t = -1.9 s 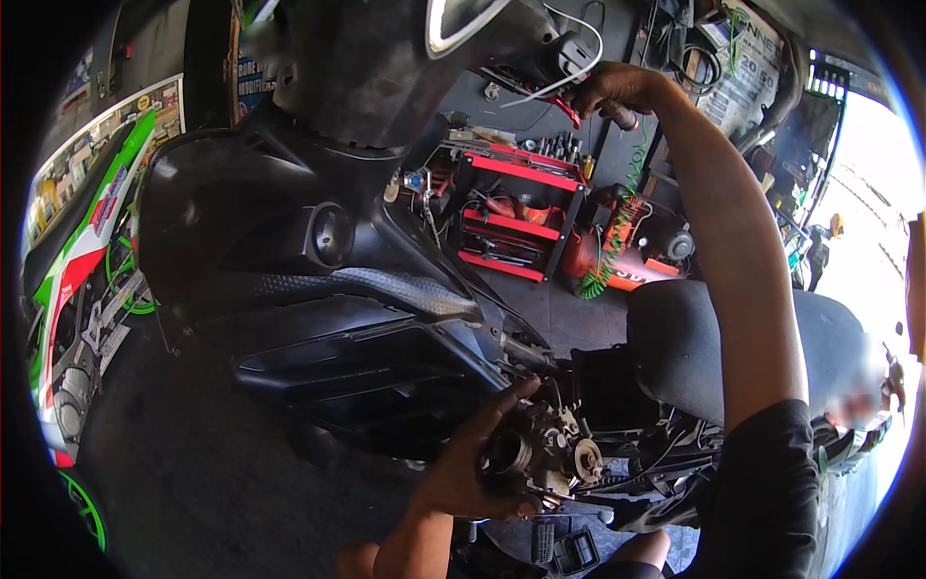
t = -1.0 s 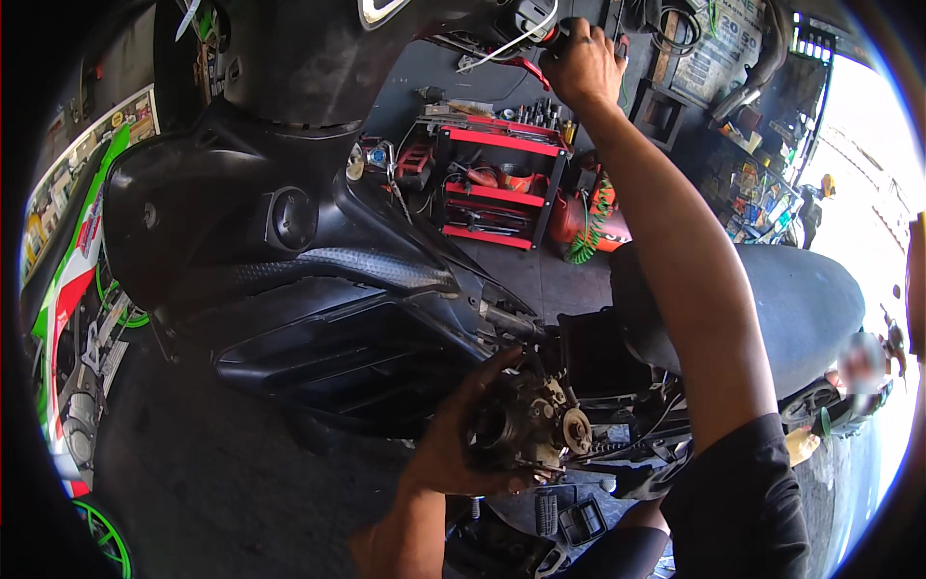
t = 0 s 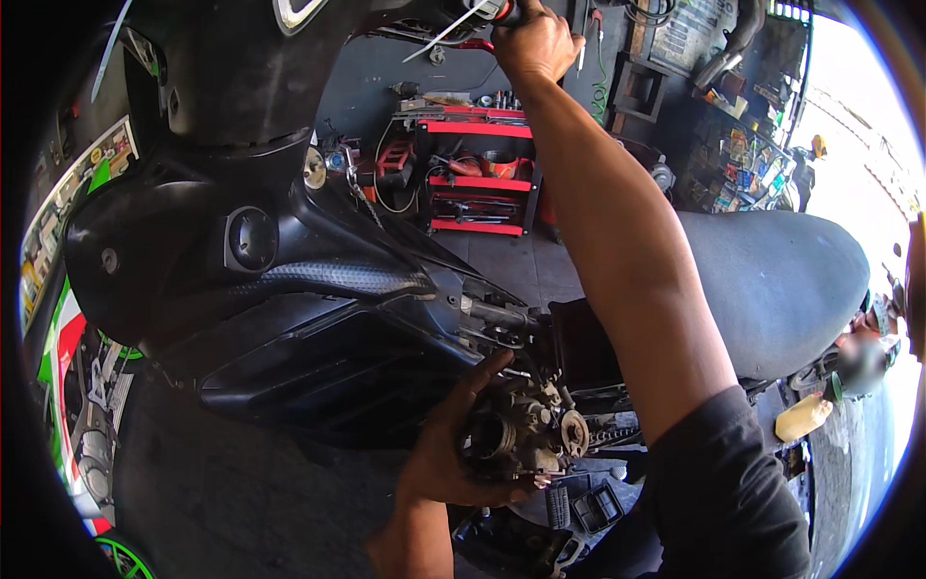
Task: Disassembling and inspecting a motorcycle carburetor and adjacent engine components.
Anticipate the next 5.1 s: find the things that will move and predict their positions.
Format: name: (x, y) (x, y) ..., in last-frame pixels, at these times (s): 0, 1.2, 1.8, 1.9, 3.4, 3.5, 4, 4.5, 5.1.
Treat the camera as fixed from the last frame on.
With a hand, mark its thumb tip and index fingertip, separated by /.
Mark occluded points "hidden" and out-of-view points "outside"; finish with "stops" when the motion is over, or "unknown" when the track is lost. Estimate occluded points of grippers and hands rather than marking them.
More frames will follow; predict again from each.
left hand: (529, 496)/(497, 356) (537, 482)/(511, 354) (542, 479)/(515, 350) unknown
right hand: (510, 13)/(517, 7) (498, 27)/(504, 15) (499, 43)/(505, 22) (500, 47)/(496, 33) (618, 311)/(615, 266) (604, 445)/(602, 405) (574, 444)/(577, 417) (538, 383)/(539, 374) (531, 379)/(538, 374)

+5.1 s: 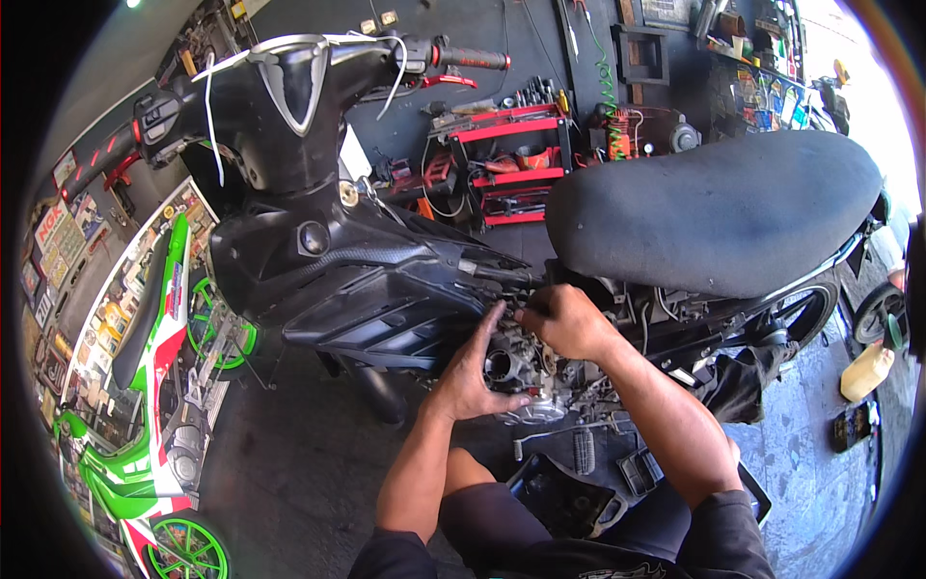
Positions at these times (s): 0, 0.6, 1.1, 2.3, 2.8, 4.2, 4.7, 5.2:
metal carburetor: (518, 362) (519, 370) (515, 384) (465, 365) (468, 371) (610, 522) hidden hidden
black throttle cable: (519, 310) (521, 315) (527, 315) (528, 331) (533, 327) hidden hidden hidden
left hand: (526, 401)/(499, 304) (521, 405)/(504, 325) (520, 416)/(504, 338) (473, 385)/(435, 332) (482, 396)/(434, 338) (587, 501)/(577, 507) (555, 439)/(549, 448) (382, 486)/(388, 506)
right hand: (520, 315)/(534, 316) (522, 322)/(533, 320) (523, 309)/(527, 310) (512, 350)/(511, 347) (510, 345)/(511, 348) (624, 465)/(613, 464) (624, 412)/(612, 401) (138, 221)/(164, 285)

